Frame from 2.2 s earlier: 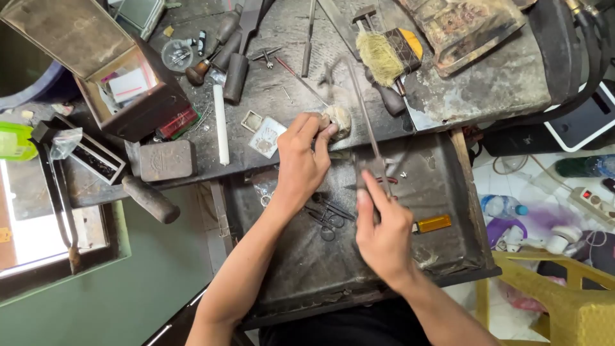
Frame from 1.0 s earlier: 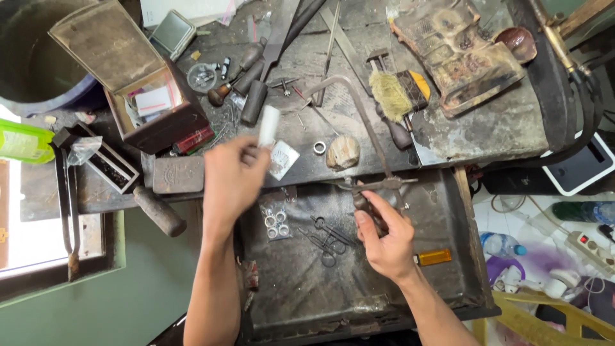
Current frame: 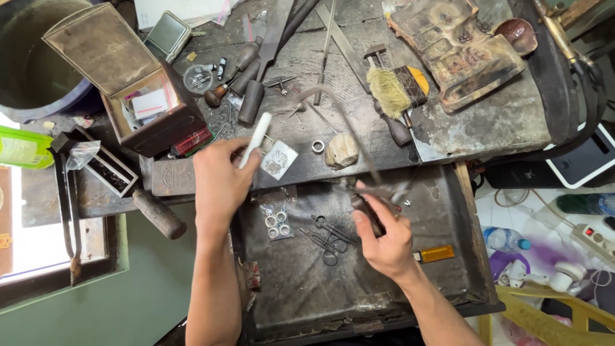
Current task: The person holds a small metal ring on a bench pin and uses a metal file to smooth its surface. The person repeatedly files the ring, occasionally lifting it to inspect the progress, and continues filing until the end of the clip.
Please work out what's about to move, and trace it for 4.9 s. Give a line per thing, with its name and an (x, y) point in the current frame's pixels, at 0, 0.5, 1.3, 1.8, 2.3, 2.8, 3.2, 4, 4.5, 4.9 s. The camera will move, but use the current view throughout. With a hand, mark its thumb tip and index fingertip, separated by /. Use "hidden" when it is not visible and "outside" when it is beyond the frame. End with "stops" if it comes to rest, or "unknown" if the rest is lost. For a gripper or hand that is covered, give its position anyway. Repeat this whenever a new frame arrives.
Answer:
jeweler's frame saw: (365, 156) (405, 144) (372, 154) (375, 166) (376, 152) (382, 182) (378, 176) (374, 159) (372, 184) (373, 191)
small silver ring: (317, 146) (325, 147) (340, 149) stops
left hand: (260, 150)/(256, 142) (331, 151)/(331, 137) (345, 153)/(342, 142) (339, 153)/(342, 154) (338, 151)/(342, 155) (345, 153)/(342, 158) (346, 153)/(342, 158) (341, 151)/(340, 159) (340, 150)/(341, 157) (348, 152)/(344, 157)
right hand: (358, 214)/(357, 195) (378, 201)/(382, 179) (366, 207)/(363, 190) (364, 216)/(363, 196) (362, 202)/(361, 179) (374, 240)/(371, 222) (368, 226)/(365, 207) (359, 206)/(361, 185) (357, 234)/(363, 213) (364, 246)/(364, 229)

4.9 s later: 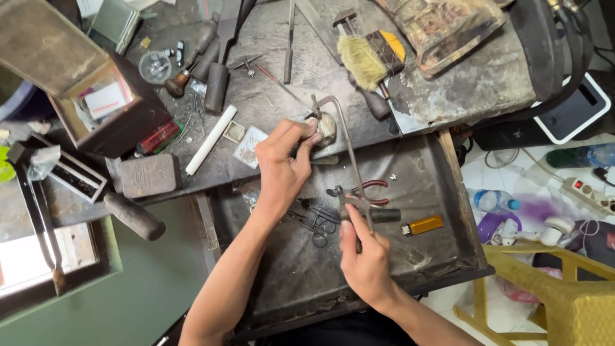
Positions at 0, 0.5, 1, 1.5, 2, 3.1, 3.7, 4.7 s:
jeweler's frame saw: (353, 169) (348, 135) (352, 162) (353, 141) (352, 152) (362, 159) (353, 148) (357, 135)
right hand: (348, 226)/(347, 209) (340, 189)/(337, 169) (346, 218)/(350, 195) (346, 198)/(348, 175) (348, 209)/(348, 183) (366, 219)/(359, 199) (347, 204)/(347, 178) (353, 188)/(351, 171)

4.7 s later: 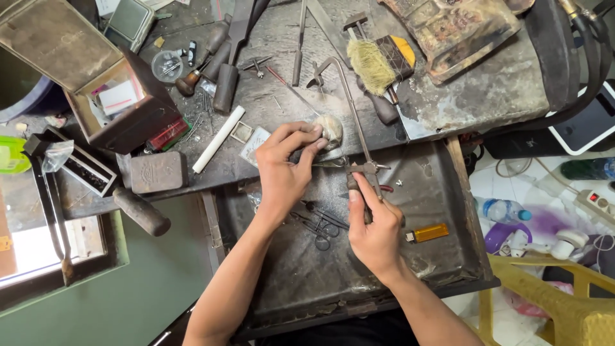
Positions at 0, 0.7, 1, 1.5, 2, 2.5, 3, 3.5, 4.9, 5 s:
jeweler's frame saw: (362, 140) (360, 153) (360, 156) (355, 133) (364, 164) (355, 135) (365, 167) (387, 139) (391, 100) (391, 101)
small silver ring: (320, 136) (321, 135) (320, 133) (320, 134) (320, 136) (320, 134) (319, 135) (319, 132) (331, 161) (332, 161)
left hand: (325, 138)/(322, 137) (326, 138)/(322, 140) (317, 137)/(320, 141) (317, 135)/(319, 140) (316, 137)/(318, 141) (316, 136)/(318, 142) (318, 137)/(315, 145) (321, 134)/(319, 138) (326, 169)/(317, 140) (326, 170)/(317, 141)
right hand: (357, 193)/(355, 176) (357, 207)/(353, 188) (352, 214)/(353, 191) (349, 194)/(349, 170) (359, 224)/(359, 200) (348, 196)/(347, 170) (360, 226)/(358, 202) (372, 213)/(368, 189) (336, 165)/(350, 137) (337, 165)/(349, 136)

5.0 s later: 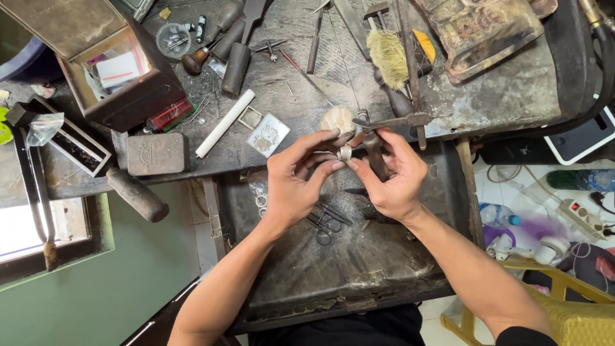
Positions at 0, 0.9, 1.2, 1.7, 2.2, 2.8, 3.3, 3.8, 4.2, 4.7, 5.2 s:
jeweler's frame saw: (415, 94) (413, 89) (410, 87) (408, 85) (417, 86) (406, 91) (379, 93) (330, 126) (302, 140) (351, 118) (380, 99)
small silver ring: (345, 153) (345, 153) (343, 151) (341, 150) (317, 140) (314, 138) (312, 137) (312, 137) (312, 137) (312, 137) (319, 136)
white wax candle stick: (225, 123) (225, 123) (225, 123) (225, 123) (225, 123) (225, 123) (229, 117) (296, 139) (254, 121) (223, 132) (224, 127)
left hand: (343, 161)/(335, 130) (347, 164)/(338, 143) (345, 162)/(336, 142) (342, 158)/(336, 135) (317, 142)/(317, 132) (313, 147)/(323, 131) (234, 129)/(228, 106) (298, 139)/(301, 125) (247, 121)/(253, 110) (293, 135)/(282, 121) (319, 135)/(325, 134)
right hand: (352, 157)/(368, 128) (355, 156)/(371, 126) (353, 157)/(369, 125) (350, 156)/(368, 123) (364, 146)/(375, 122) (352, 154)/(365, 127) (351, 157)/(357, 137) (331, 168)/(334, 153) (331, 173)/(327, 156) (345, 160)/(350, 144) (362, 152)/(369, 135)

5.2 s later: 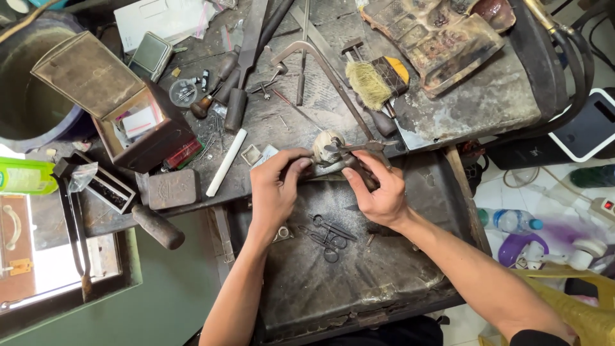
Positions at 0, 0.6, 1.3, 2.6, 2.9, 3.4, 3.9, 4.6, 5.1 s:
jeweler's frame saw: (359, 121) (373, 135) (364, 154) (369, 174) (363, 170) (366, 169) (355, 136) (359, 151) (378, 163)
small silver ring: (309, 160) (326, 150) stops
left hand: (307, 158)/(312, 157) (331, 155)/(327, 144) (325, 151)/(326, 150) (326, 147)/(326, 148) (322, 149)/(323, 147) (323, 148)/(324, 147) (327, 146)/(326, 151) (322, 149)/(324, 149) (318, 150)/(324, 149)
right hand: (350, 169)/(353, 153) (365, 197)/(364, 168) (357, 205)/(356, 188) (364, 230)/(361, 214) (352, 223)/(352, 203) (357, 222)/(357, 203) (349, 189)/(345, 173) (352, 202)/(352, 180) (364, 218)/(367, 197)

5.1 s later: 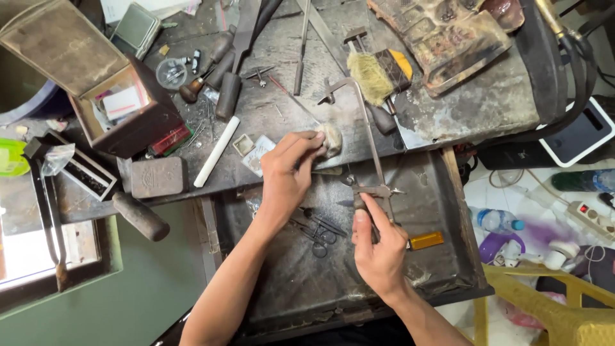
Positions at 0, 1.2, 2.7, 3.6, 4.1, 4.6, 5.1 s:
jeweler's frame saw: (377, 161) (357, 149) (353, 138) (363, 174) (365, 175) (360, 164) (356, 134)
right hand: (359, 218)/(362, 196) (345, 201)/(342, 183) (342, 193)/(342, 172) (352, 229)/(353, 209) (354, 233)/(355, 211) (352, 216)/(349, 196) (343, 187)/(340, 169)

